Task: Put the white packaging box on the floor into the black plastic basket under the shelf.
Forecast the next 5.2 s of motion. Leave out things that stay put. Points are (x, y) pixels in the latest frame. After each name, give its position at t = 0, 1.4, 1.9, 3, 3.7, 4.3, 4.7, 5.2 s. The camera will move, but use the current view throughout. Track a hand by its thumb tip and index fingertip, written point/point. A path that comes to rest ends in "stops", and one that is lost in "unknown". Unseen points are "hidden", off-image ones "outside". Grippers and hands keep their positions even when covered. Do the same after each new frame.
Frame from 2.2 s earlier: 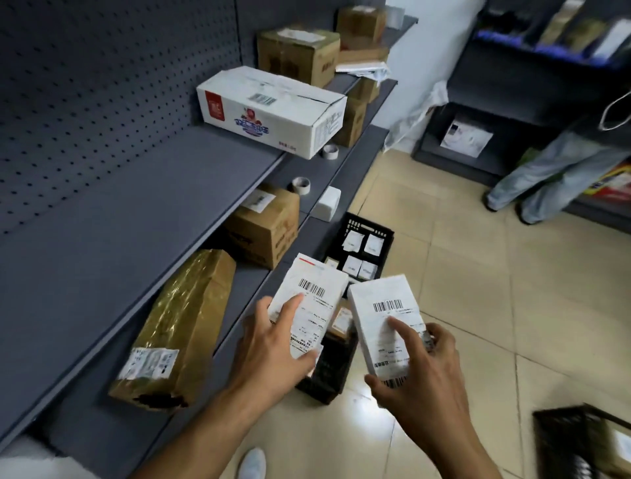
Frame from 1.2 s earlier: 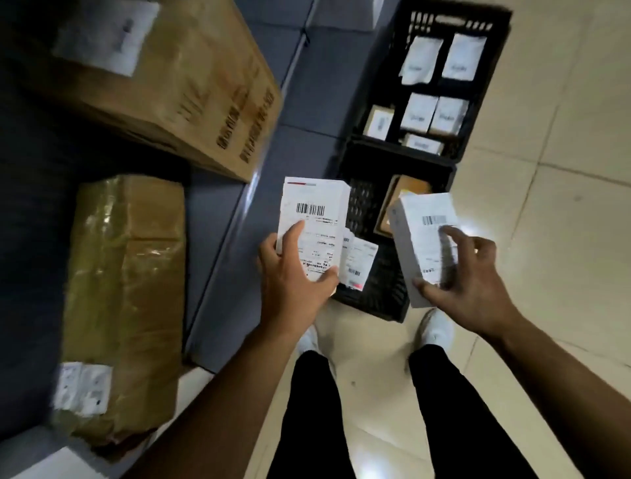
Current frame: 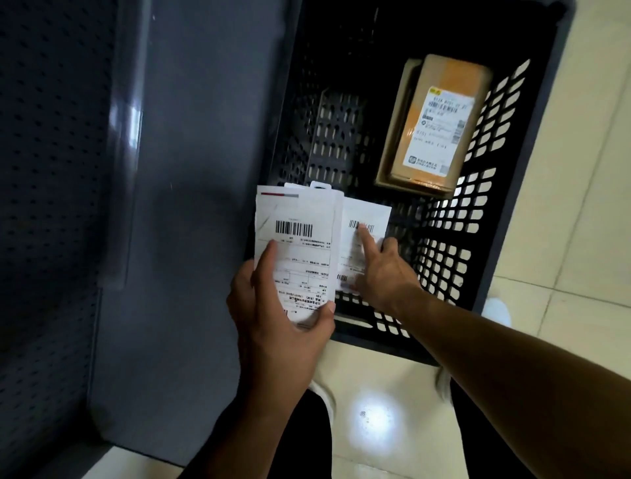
white box with thin red-striped label: (298, 253) (357, 246) (344, 270) (344, 270) hidden hidden hidden hidden
left hand: (326, 311)/(276, 247) (265, 312)/(273, 242) (259, 318)/(260, 222) unknown
right hand: (349, 283)/(363, 223) (364, 259)/(380, 242) (373, 261)/(389, 197) unknown

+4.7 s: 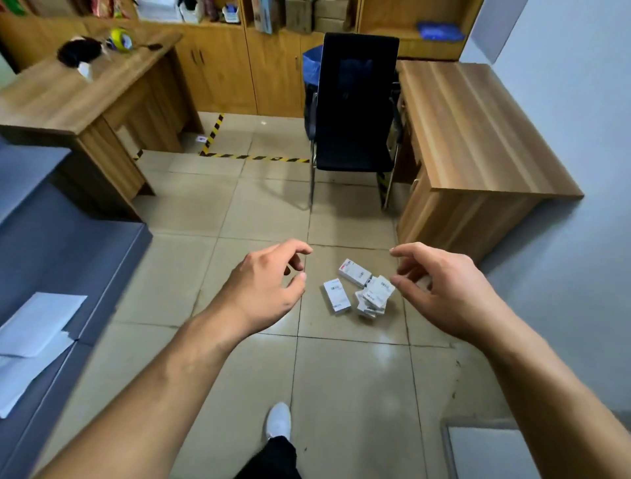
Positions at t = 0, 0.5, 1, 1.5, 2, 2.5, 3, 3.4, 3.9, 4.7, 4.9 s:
white box with two-barcode label: (337, 295) (337, 295) (337, 295) (337, 295) (337, 297) (336, 276) (335, 219) (355, 144) (381, 96) (495, 155) (551, 220)
white box with red-and-gray patch label: (355, 273) (355, 273) (355, 273) (355, 273) (350, 270) (353, 264) (368, 220) (402, 160) (452, 111) (540, 243) (574, 335)
left hand: (303, 275)/(311, 256) (326, 192)/(334, 182) (344, 175)/(349, 165) (339, 248)/(346, 228) (325, 288)/(346, 284) (323, 277)/(333, 266) (322, 228)/(326, 211) (348, 160)/(340, 135) (366, 116)/(358, 84) (446, 157)/(482, 132) (486, 217)/(538, 186)
right hand: (391, 279)/(389, 256) (397, 196)/(402, 183) (390, 189)/(392, 179) (356, 247)/(360, 233) (350, 280)/(354, 260) (352, 273)/(360, 258) (366, 228)/(377, 213) (399, 168)/(410, 151) (434, 118)/(462, 97) (484, 226)/(557, 238) (500, 307)/(616, 345)

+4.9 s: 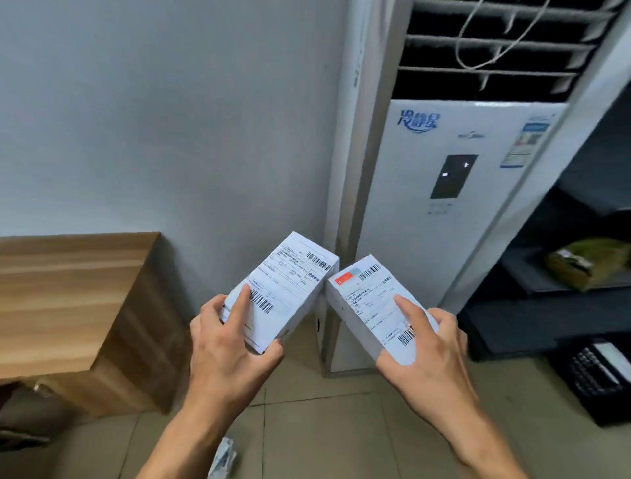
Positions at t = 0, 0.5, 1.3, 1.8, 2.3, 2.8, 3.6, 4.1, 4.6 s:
white box with two-barcode label: (281, 291) (547, 285) outside outside outside outside outside outside outside
white box with red-and-gray patch label: (381, 310) outside outside outside outside outside outside outside outside
left hand: (278, 344)/(246, 290) (537, 335)/(515, 275) outside outside outside outside outside outside outside
right hand: (382, 356)/(398, 296) outside outside outside outside outside outside outside outside

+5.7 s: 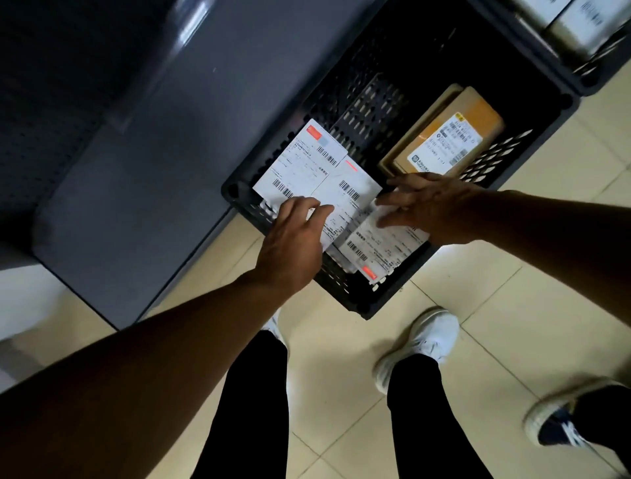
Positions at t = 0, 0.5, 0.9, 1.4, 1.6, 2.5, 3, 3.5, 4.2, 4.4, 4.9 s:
white box with red-and-gray patch label: (383, 243) (360, 239) (358, 236) (363, 230) (367, 228) (387, 250) (387, 250) hidden hidden hidden hidden
left hand: (304, 244)/(327, 207) (310, 238)/(329, 204) (304, 229)/(322, 196) (316, 224)/(333, 192) (324, 227)/(342, 192) unknown
right hand: (425, 240)/(369, 218) (389, 250)/(354, 237) (391, 249)/(367, 240) (386, 240)/(365, 226) (391, 233)/(381, 209) unknown

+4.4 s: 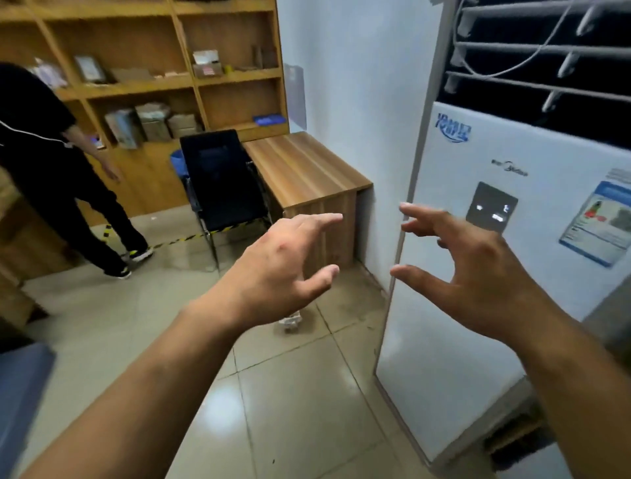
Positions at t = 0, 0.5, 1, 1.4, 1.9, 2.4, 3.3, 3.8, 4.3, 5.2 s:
white box with barcode label: hidden (287, 300) (287, 300) (287, 300) (287, 300) (286, 299) (292, 304) (290, 305) (312, 293) (303, 267)
white box with densely printed label: hidden hidden hidden hidden hidden (276, 293) (278, 292) (278, 295) (284, 295) (271, 258)
left hand: (335, 268)/(337, 215) (259, 208)/(254, 185) (217, 214)/(215, 198) (234, 213)/(231, 201) (264, 243)/(258, 234) (269, 305)/(262, 292) (282, 302)/(274, 295) (279, 303)/(279, 297) (289, 298)/(275, 296) (282, 272)/(268, 260)
right hand: (395, 272)/(402, 206) (297, 198)/(296, 172) (245, 207)/(253, 193) (258, 210)/(265, 196) (284, 248)/(288, 243) (278, 296)/(288, 287) (282, 300)/(293, 287) (278, 303)/(292, 289) (299, 292)/(310, 278) (291, 264)/(300, 250)

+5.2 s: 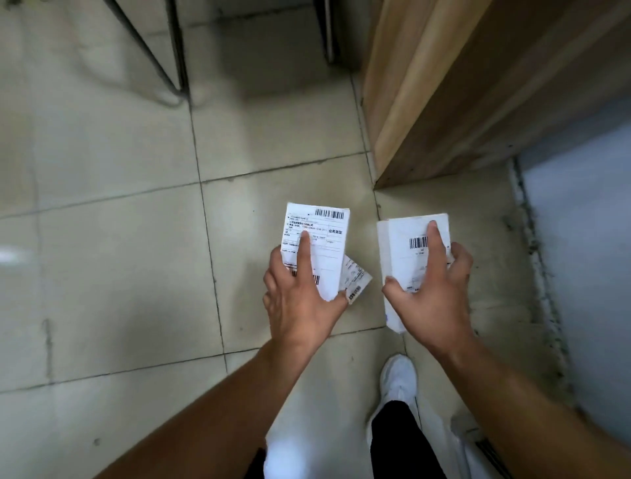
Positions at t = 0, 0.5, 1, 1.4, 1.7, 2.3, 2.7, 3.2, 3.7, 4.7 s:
white box with densely printed label: (314, 249) hidden hidden hidden hidden hidden hidden hidden hidden outside

